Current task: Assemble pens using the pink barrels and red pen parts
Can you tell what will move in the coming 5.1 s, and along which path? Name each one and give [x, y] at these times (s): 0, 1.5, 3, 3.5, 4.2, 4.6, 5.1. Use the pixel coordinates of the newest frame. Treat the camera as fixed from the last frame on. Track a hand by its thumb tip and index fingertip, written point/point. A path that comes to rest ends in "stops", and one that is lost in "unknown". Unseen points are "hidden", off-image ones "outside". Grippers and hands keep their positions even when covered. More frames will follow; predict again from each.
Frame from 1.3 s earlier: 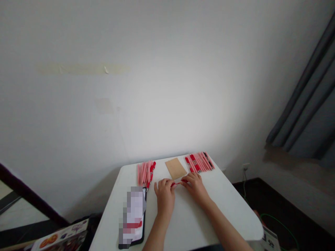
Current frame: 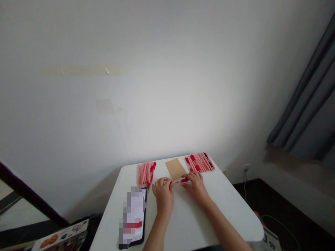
red pen: [178, 181] [179, 181] [180, 179] [183, 178] [197, 179] stops
left hand: [172, 182]/[173, 183] [172, 184]/[173, 184] [172, 182]/[172, 180] [177, 184]/[177, 182] [177, 186]/[177, 188] stops
right hand: [182, 182]/[182, 179] [184, 178]/[184, 180] [185, 178]/[185, 176] [190, 174]/[188, 174] [205, 167]/[202, 176] stops

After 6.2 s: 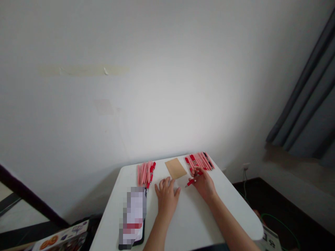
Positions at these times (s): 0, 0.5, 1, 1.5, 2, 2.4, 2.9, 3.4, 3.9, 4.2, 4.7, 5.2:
red pen: [196, 178] [195, 178] [195, 177] [193, 173] [192, 174] [190, 176] [188, 179] [188, 179] [189, 179] [190, 178] [191, 178] [194, 175]
brown paper square: [176, 168] [175, 168] [179, 177] [183, 179] stops
right hand: [200, 167]/[196, 168] [203, 167]/[197, 169] [205, 166]/[196, 168] [198, 169]/[195, 171] [190, 173]/[190, 173] [186, 176]/[187, 176] [184, 180]/[185, 180] [184, 180]/[185, 182] [185, 179]/[185, 181] [185, 179]/[185, 181] [186, 177]/[186, 181] [189, 174]/[188, 174]

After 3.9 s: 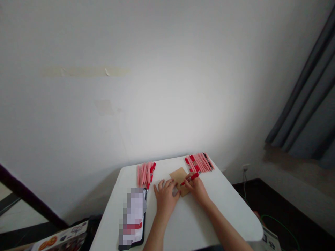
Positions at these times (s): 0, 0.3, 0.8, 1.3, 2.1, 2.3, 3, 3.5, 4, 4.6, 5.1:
red pen: [189, 180] [190, 179] [191, 178] [194, 176] [196, 174] [196, 174] [196, 178] [197, 178] [197, 177] [186, 178] [180, 181]
left hand: [177, 191]/[177, 184] [177, 192]/[177, 184] [178, 191]/[177, 184] [179, 192]/[177, 184] [167, 185]/[170, 178] [168, 184]/[170, 178] [170, 184]/[170, 178] [170, 184]/[169, 177] [170, 184]/[169, 177] [174, 182]/[172, 174] [170, 180]/[170, 178]
right hand: [185, 180]/[185, 182] [185, 179]/[185, 182] [186, 178]/[186, 181] [189, 175]/[188, 175] [191, 173]/[191, 172] [192, 172]/[191, 173] [203, 167]/[195, 172] [210, 168]/[203, 179] [200, 169]/[195, 169] [185, 180]/[182, 178] [184, 182]/[181, 181]

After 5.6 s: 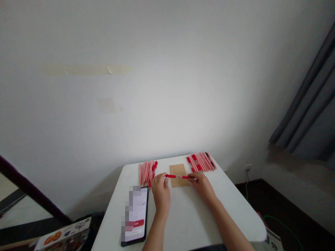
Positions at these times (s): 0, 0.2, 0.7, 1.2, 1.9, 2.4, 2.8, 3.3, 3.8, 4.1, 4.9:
red pen: [178, 177] [178, 177] [189, 164] [204, 161] stops
left hand: [167, 177]/[167, 175] [167, 177]/[167, 174] [175, 183]/[173, 175] [177, 186]/[177, 179] [177, 186]/[178, 180] [177, 187]/[177, 181] [178, 187]/[177, 181] [177, 186]/[177, 181] [171, 182]/[172, 177] [155, 180]/[154, 176] [152, 178]/[152, 177]
right hand: [189, 178]/[187, 177] [189, 178]/[187, 178] [198, 170]/[197, 170] [207, 167]/[207, 167] [210, 168]/[209, 169] [211, 168]/[210, 169] [211, 169]/[210, 168] [196, 172]/[193, 172] [192, 176]/[188, 177] stops

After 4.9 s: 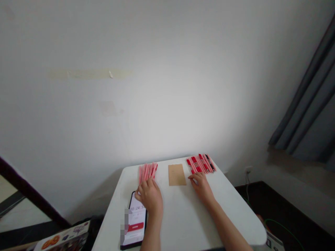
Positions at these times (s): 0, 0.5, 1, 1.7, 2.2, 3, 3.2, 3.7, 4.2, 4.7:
pink pen barrel: [150, 174] [171, 178] [177, 180] [178, 180] stops
left hand: [152, 181]/[151, 179] [165, 180]/[167, 179] [169, 180]/[170, 179] [169, 182]/[170, 180] [169, 184]/[172, 182] stops
right hand: [192, 179]/[188, 179] [192, 179]/[189, 171] [189, 179]/[187, 178] stops

